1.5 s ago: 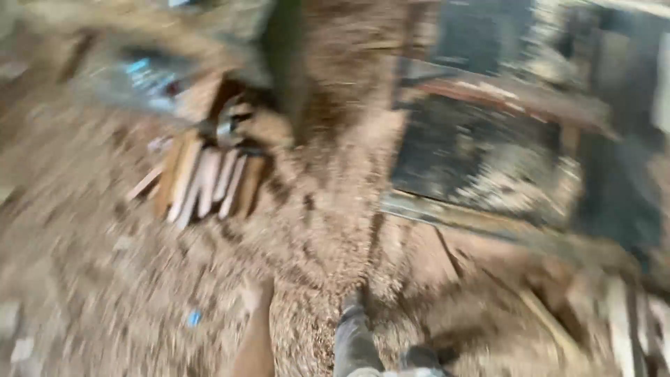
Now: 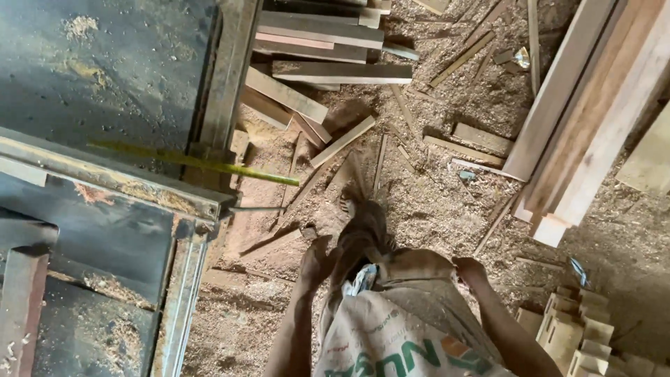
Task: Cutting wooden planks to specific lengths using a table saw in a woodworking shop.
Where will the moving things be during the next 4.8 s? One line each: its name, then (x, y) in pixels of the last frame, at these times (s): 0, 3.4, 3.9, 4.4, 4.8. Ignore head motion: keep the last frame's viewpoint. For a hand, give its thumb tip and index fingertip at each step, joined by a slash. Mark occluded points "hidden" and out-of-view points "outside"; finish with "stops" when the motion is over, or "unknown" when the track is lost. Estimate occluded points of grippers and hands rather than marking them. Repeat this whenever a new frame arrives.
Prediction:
pale planed wooden plank: hidden (304, 60) (305, 62) (332, 12) outside
long grey wooden plank: (341, 72) (310, 94) (315, 98) stops
right hand: (452, 256)/(456, 262) (372, 104)/(366, 94) (330, 65)/(338, 70) (351, 27)/(360, 28) outside

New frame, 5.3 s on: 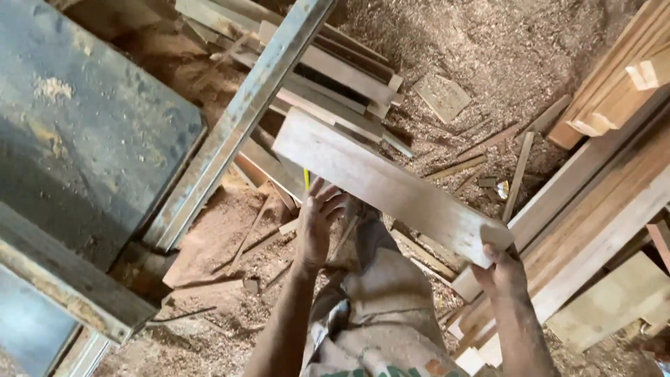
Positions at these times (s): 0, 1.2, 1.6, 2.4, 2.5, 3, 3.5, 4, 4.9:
pale planed wooden plank: (389, 188) outside outside outside outside outside outside outside outside
left hand: (310, 199)/(319, 178) outside outside outside outside outside outside outside outside
right hand: (481, 245)/(489, 221) outside/(255, 374) outside outside outside outside outside outside outside

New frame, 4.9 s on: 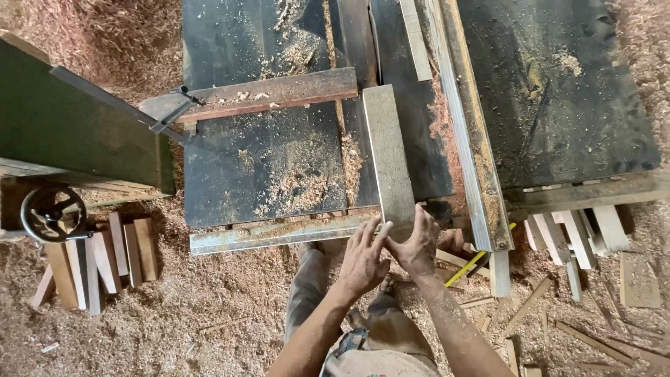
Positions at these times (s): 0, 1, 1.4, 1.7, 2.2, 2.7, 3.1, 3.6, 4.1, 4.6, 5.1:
pale planed wooden plank: (389, 161) (377, 133) (373, 118) (372, 106) (369, 88) (367, 80) (364, 65) (359, 45) (352, 16) outside outside
left hand: (386, 263)/(390, 224) (383, 230)/(384, 197) (378, 215)/(381, 181) (376, 201)/(381, 169) (372, 180)/(378, 151) (375, 159)/(374, 130) (372, 144)/(371, 115) (370, 123)/(369, 94) (363, 94)/(362, 66) (359, 76)/(360, 49) (360, 66)/(360, 40)
right hand: (386, 231)/(416, 204) (380, 204)/(402, 174) (378, 187)/(398, 159) (378, 173)/(397, 147) (378, 152)/(394, 127) (394, 160)/(420, 141) (419, 156)/(433, 149) (417, 157)/(434, 147) (422, 157)/(441, 149) stops

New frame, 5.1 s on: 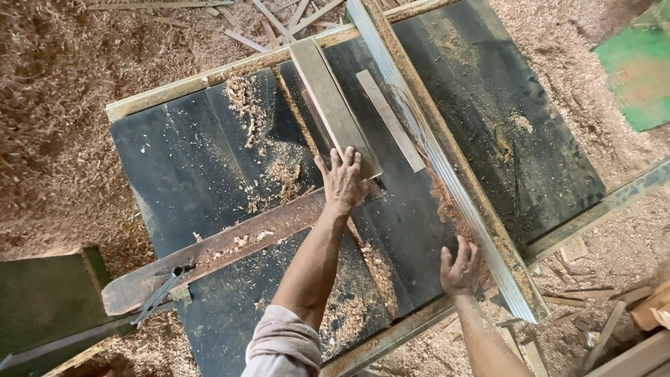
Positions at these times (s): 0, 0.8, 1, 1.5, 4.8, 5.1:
pale planed wooden plank: (334, 109) (285, 70) (285, 73) (266, 124) hidden hidden
thin wooden offcut strip: (349, 106) (354, 121) (354, 121) (359, 124) (412, 165) (412, 165)
left hand: (366, 184)/(357, 156) (292, 142)/(286, 117) (301, 142)/(277, 118) (252, 181)/(240, 163) outside outside
right hand: (445, 248)/(460, 235) (445, 249)/(458, 235) (444, 247)/(457, 235) (386, 193)/(397, 189) outside outside

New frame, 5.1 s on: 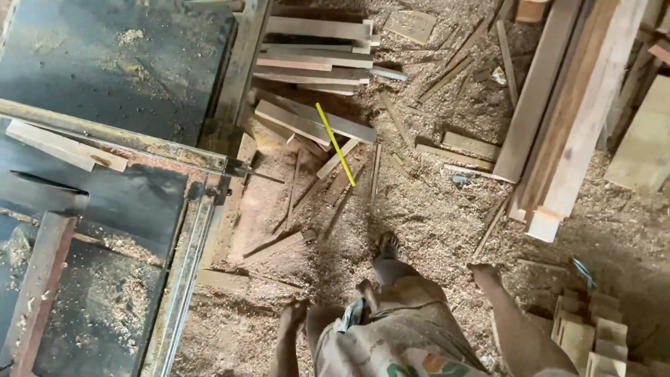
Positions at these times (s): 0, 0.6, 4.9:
left hand: (309, 298)/(306, 302) (323, 176)/(317, 169) outside
right hand: (467, 266)/(468, 272) (447, 242)/(448, 245) (343, 51)/(345, 47)

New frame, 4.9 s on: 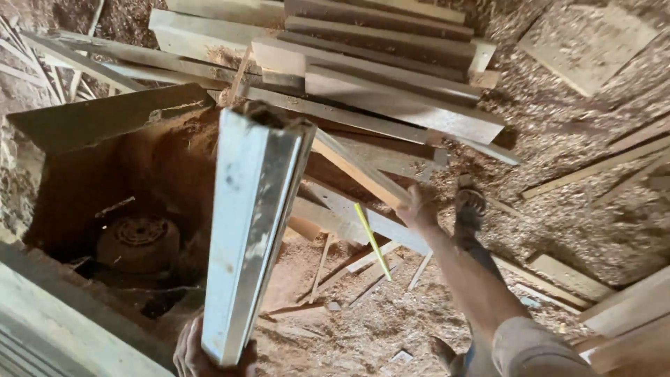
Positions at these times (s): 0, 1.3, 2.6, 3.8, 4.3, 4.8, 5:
tan-brown wooden plank: (358, 170) outside outside outside outside outside outside
left hand: (252, 339)/(197, 321) outside outside outside outside outside outside
right hand: (402, 203)/(408, 195) outside outside outside outside outside outside

